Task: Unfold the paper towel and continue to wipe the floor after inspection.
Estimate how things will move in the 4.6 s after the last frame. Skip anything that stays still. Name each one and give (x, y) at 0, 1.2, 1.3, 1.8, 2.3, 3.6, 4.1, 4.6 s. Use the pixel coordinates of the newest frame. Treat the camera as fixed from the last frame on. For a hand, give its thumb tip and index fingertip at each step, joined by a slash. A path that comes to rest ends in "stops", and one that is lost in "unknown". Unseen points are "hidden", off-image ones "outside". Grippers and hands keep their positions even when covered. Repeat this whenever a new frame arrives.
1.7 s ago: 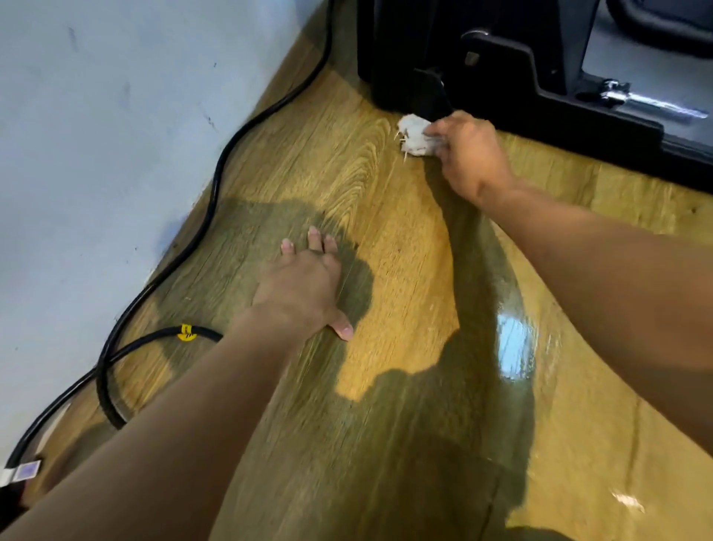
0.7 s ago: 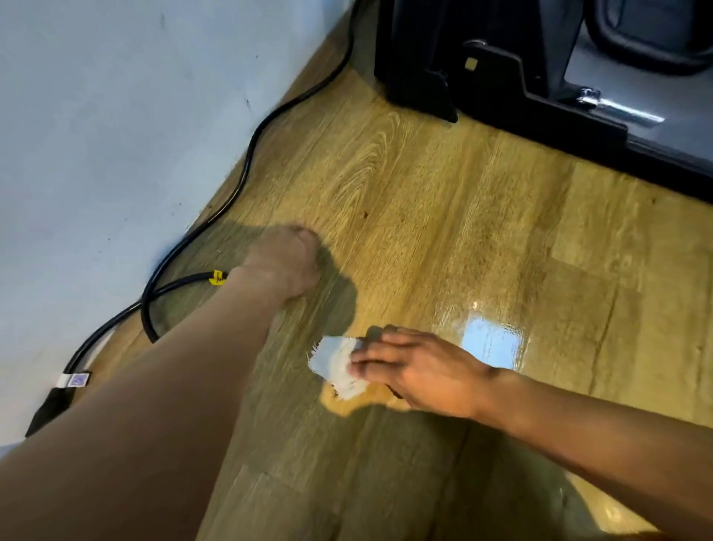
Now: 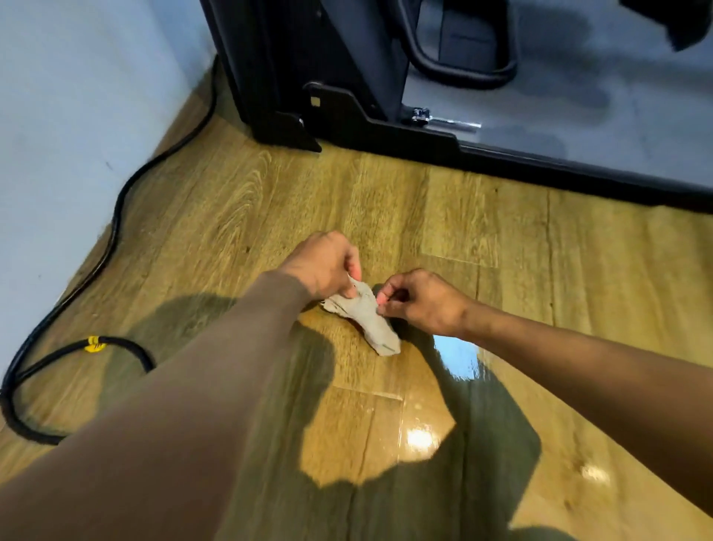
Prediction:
white paper towel: (363, 313) (530, 228) (534, 243) (583, 236) (604, 210) outside (626, 274) (672, 128)
left hand: (360, 295)/(365, 281) (538, 221)/(530, 213) (552, 225)/(544, 222) (609, 223)/(583, 193) (572, 198)/(598, 187) outside (583, 195)/(592, 209) (608, 166)/(619, 177)
right hand: (382, 309)/(382, 308) (536, 225)/(534, 220) (541, 221)/(544, 211) (595, 220)/(602, 206) (657, 183)/(647, 176) outside (686, 215)/(690, 223) outside

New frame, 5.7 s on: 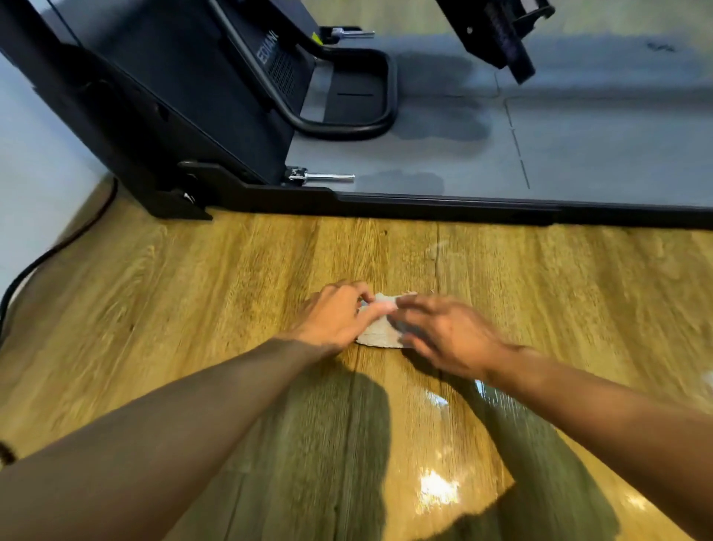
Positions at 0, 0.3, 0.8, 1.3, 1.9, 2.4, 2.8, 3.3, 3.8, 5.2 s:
white paper towel: (388, 321) (355, 303) (232, 241) (163, 310) (134, 374) (159, 456) (195, 412) (225, 279) (251, 257) (252, 332)
left hand: (389, 308)/(374, 314) (326, 284)/(320, 290) (137, 317)/(146, 296) (114, 328)/(126, 295) (107, 376)/(123, 342) (153, 370)/(170, 335) (168, 361)/(175, 352) (163, 371)/(174, 339) (157, 373)/(172, 336) (231, 382)/(206, 321)
right hand: (407, 334)/(393, 310) (349, 312)/(336, 285) (235, 244)/(230, 225) (176, 336)/(157, 324) (154, 392)/(113, 383) (174, 463)/(140, 460) (223, 425)/(181, 426) (251, 267)/(228, 257) (271, 269)/(249, 257) (269, 335)/(243, 329)

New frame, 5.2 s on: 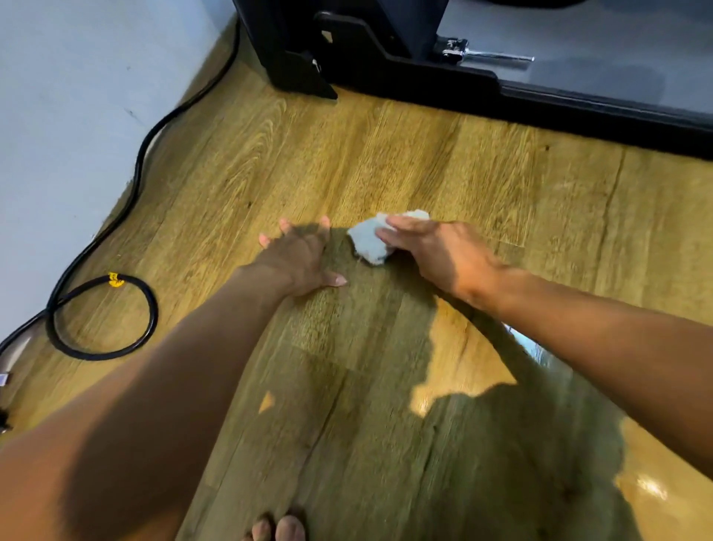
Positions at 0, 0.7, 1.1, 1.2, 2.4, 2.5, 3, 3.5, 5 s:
white paper towel: (380, 235) (422, 150) (420, 176) (416, 197) (422, 336) (426, 320) (475, 148) (481, 194) (499, 293)
left hand: (343, 281)/(322, 214) (345, 299)/(325, 214) (344, 298)/(324, 213) (343, 299)/(323, 212) (381, 310)/(385, 214) (381, 311)/(385, 216) (381, 309)/(382, 216) (380, 311)/(382, 216) (435, 304)/(449, 211)
right hand: (400, 243)/(368, 230) (451, 149)/(440, 131) (448, 189)/(418, 165) (434, 216)/(404, 193) (465, 352)/(418, 336) (470, 300)/(425, 283) (485, 157)/(472, 140) (507, 228)/(476, 202) (538, 323)/(500, 294)

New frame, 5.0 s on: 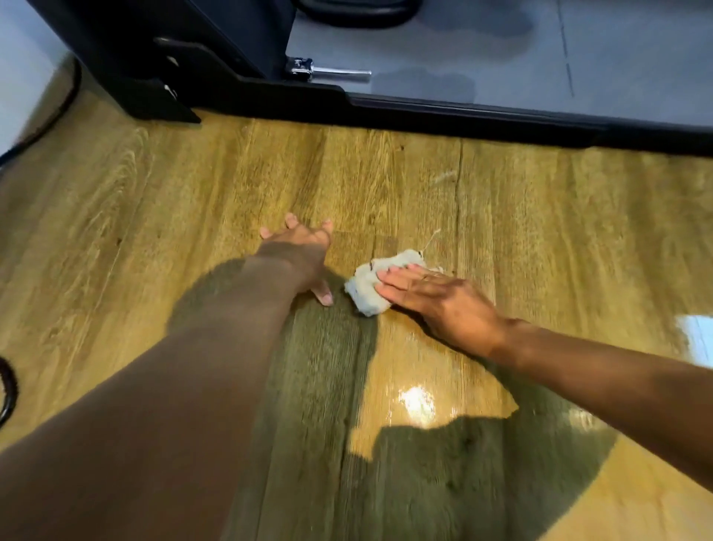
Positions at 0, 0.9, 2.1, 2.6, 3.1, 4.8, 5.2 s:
white paper towel: (380, 281) (397, 230) (423, 400) (428, 177) (457, 164) (477, 327) (464, 238)
left hand: (328, 304)/(327, 215) (326, 301)/(325, 215) (369, 313)/(372, 223) (364, 313)/(370, 223) (363, 311)/(368, 222) (387, 328)/(390, 238) (387, 325)/(388, 236)
right hand: (418, 301)/(380, 282) (431, 231)/(402, 204) (457, 381)/(416, 381) (457, 179)/(435, 164) (451, 203)/(436, 185) (498, 390)/(465, 352) (490, 266)/(462, 241)

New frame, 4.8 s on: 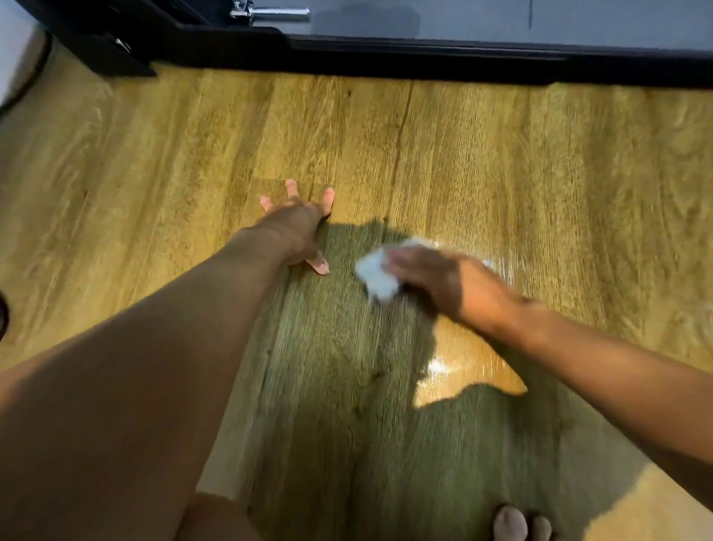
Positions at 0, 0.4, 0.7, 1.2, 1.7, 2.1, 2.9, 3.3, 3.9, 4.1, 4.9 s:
white paper towel: (388, 269) (399, 185) (404, 178) (437, 94) (413, 200) (410, 276) (449, 275) (469, 206) (499, 110) (497, 171) (491, 285)
left hand: (321, 273)/(329, 186) (322, 271)/(328, 185) (321, 271)/(326, 188) (325, 270)/(325, 187) (323, 269)/(325, 184) (321, 269)/(329, 183) (363, 236)/(370, 173) (414, 222)/(426, 159) (415, 227)/(424, 153) stops
right hand: (396, 326)/(380, 294) (425, 214)/(396, 188) (439, 167)/(409, 150) (462, 109)/(437, 84) (427, 252)/(395, 240) (447, 305)/(410, 288) (480, 307)/(443, 286) (480, 237)/(462, 209) (540, 126)/(514, 87) (522, 214)/(493, 182) (538, 327)/(501, 307)

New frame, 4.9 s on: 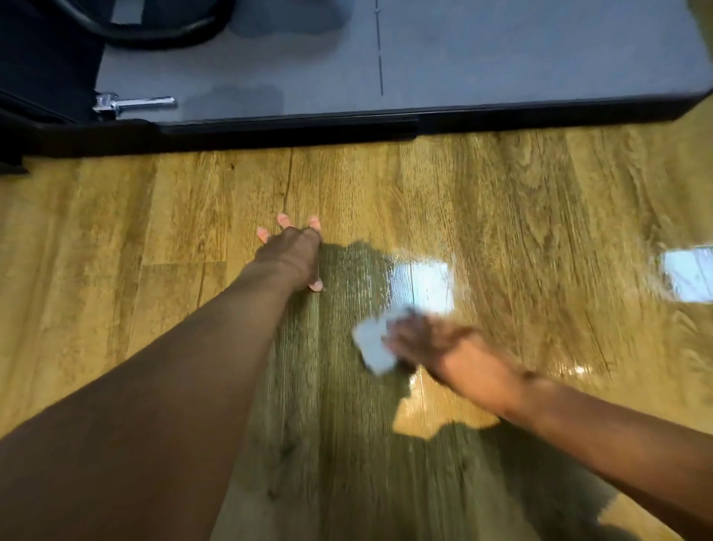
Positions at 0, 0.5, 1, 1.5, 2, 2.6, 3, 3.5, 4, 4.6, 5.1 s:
white paper towel: (383, 339) (401, 286) (417, 156) (422, 240) (438, 309) (454, 249) (457, 198) (485, 196) (513, 276) (553, 359) (542, 158)
left hand: (314, 286)/(312, 214) (358, 290)/(352, 220) (357, 288)/(351, 206) (357, 287)/(352, 208) (380, 287)/(376, 207) (399, 294)/(394, 205) (389, 291)/(390, 197) (396, 291)/(393, 193) (393, 296)/(397, 194) (445, 273)/(435, 183) (459, 273)/(451, 176)
right hand: (430, 373)/(393, 360) (435, 284)/(399, 280) (438, 168)/(418, 159) (451, 257)/(421, 235) (484, 342)/(450, 325) (479, 239)/(452, 221) (493, 197)/(467, 179) (509, 211)/(489, 188) (550, 326)/(525, 301) (578, 355)/(559, 325) (552, 171)/(536, 158)

